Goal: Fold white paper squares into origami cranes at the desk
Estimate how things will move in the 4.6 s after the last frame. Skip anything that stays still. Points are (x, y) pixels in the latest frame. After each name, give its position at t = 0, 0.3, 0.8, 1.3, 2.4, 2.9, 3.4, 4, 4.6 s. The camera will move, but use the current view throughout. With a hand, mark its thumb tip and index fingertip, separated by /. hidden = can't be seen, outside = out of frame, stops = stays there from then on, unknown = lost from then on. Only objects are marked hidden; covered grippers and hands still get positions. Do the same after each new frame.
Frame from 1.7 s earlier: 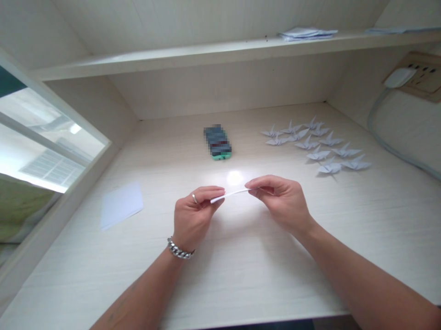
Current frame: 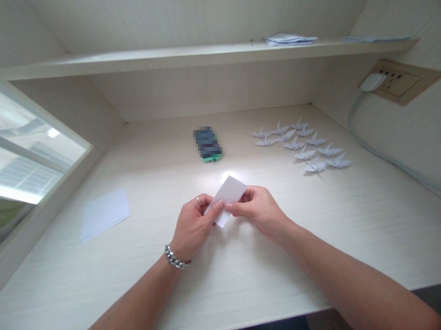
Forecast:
folded white paper: (226, 200) (225, 204) (225, 205) (222, 201) (221, 209) (214, 205) (214, 212) (213, 204) (224, 212)
left hand: (225, 201)/(220, 210) (233, 214)/(229, 209) (236, 215)/(232, 212) (232, 210)/(228, 208) (213, 195)/(206, 190) (224, 201)/(213, 191) (210, 191)/(198, 184) (205, 191)/(202, 195) (219, 196)/(216, 201)
right hand: (225, 207)/(225, 201) (229, 200)/(229, 198) (236, 185)/(238, 181) (225, 198)/(226, 203) (228, 201)/(230, 210) (220, 199)/(219, 207) (219, 206)/(222, 217) (231, 199)/(234, 207) (234, 203)/(232, 209)

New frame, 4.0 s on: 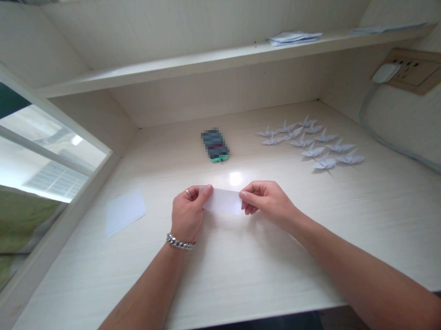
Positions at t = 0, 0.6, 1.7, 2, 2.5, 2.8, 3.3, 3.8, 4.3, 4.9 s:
folded white paper: (222, 201) (233, 208) (233, 199) (233, 212) (240, 200) (241, 191) (242, 207) (245, 209) (242, 207) (241, 218)
left hand: (214, 188)/(211, 192) (227, 193)/(224, 198) (219, 188)/(218, 199) (231, 204)/(230, 207) (218, 200)/(219, 204) (219, 193)/(221, 198) (228, 201)/(228, 202) (231, 209)/(231, 199) (228, 198)/(228, 196) (224, 204)/(225, 202)
right hand: (239, 195)/(242, 203) (242, 199)/(240, 205) (242, 189)/(245, 195) (240, 199)/(241, 205) (251, 186)/(252, 192) (251, 180)/(253, 186) (244, 201)/(242, 205) (241, 200)/(240, 204) (234, 197)/(234, 197) (235, 206)/(229, 199)

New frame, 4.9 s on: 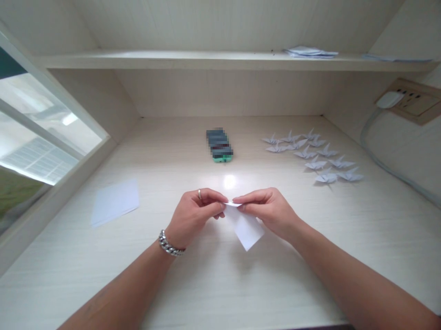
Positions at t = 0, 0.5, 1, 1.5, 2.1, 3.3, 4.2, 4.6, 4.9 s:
left hand: (226, 207)/(228, 204) (228, 209)/(230, 206) (228, 213)/(233, 210) (231, 213)/(235, 209) (229, 214)/(235, 208) (229, 201)/(232, 197) (235, 204)/(228, 195) (224, 192)/(220, 187) (234, 203)/(227, 193)
right hand: (238, 210)/(233, 202) (239, 211)/(234, 203) (234, 211)/(232, 211) (237, 212)/(231, 209) (236, 212)/(231, 209) (235, 204)/(232, 202) (232, 208)/(232, 207) stops

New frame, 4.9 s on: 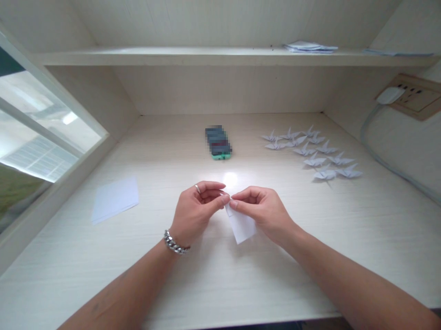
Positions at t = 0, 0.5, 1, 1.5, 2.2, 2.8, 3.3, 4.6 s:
right hand: (231, 203)/(231, 202) (230, 202)/(227, 204) (230, 205)/(227, 203) (229, 204)/(227, 207) (229, 205)/(227, 208) (228, 207)/(225, 209) (228, 207)/(227, 211) (228, 211)/(230, 218)

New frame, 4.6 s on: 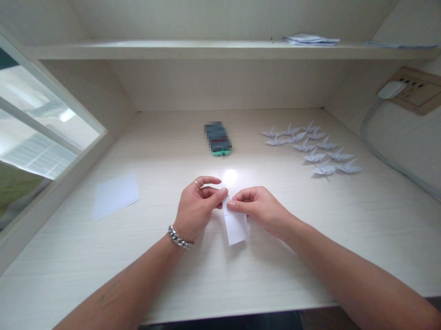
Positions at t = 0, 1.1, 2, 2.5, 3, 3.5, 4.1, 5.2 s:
folded white paper: (234, 220) (238, 220) (232, 208) (227, 200) (231, 204) (238, 209) (236, 207) (234, 205)
left hand: (229, 191)/(220, 185) (229, 190)/(227, 192) (231, 191)/(223, 204) (222, 186)/(219, 195) (229, 190)/(222, 204) (224, 185)/(222, 192) (228, 190)/(226, 197) (223, 187)/(221, 192)
right hand: (228, 206)/(230, 212) (230, 204)/(233, 211) (233, 197)/(231, 205) (237, 189)/(231, 194) (234, 194)/(234, 203) (236, 197)/(239, 205) (235, 197)/(236, 205) (239, 194)/(240, 202)

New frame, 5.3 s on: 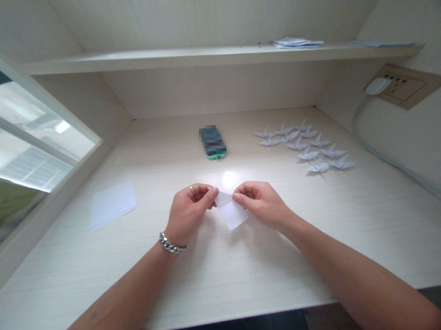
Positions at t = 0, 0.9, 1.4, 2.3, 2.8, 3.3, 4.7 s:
folded white paper: (231, 208) (226, 206) (236, 215) (248, 201) (226, 189) (231, 193) (230, 209)
left hand: (220, 191)/(218, 196) (219, 193)/(217, 198) (229, 205)/(230, 212) (226, 206)/(223, 214) (225, 195)/(226, 191) (218, 201)/(220, 188) (223, 204)/(229, 202)
right hand: (234, 197)/(236, 204) (240, 201)/(240, 207) (234, 202)/(235, 208) (243, 189)/(245, 195) (240, 182)/(240, 181) (235, 191)/(239, 201) (231, 194)/(228, 199)

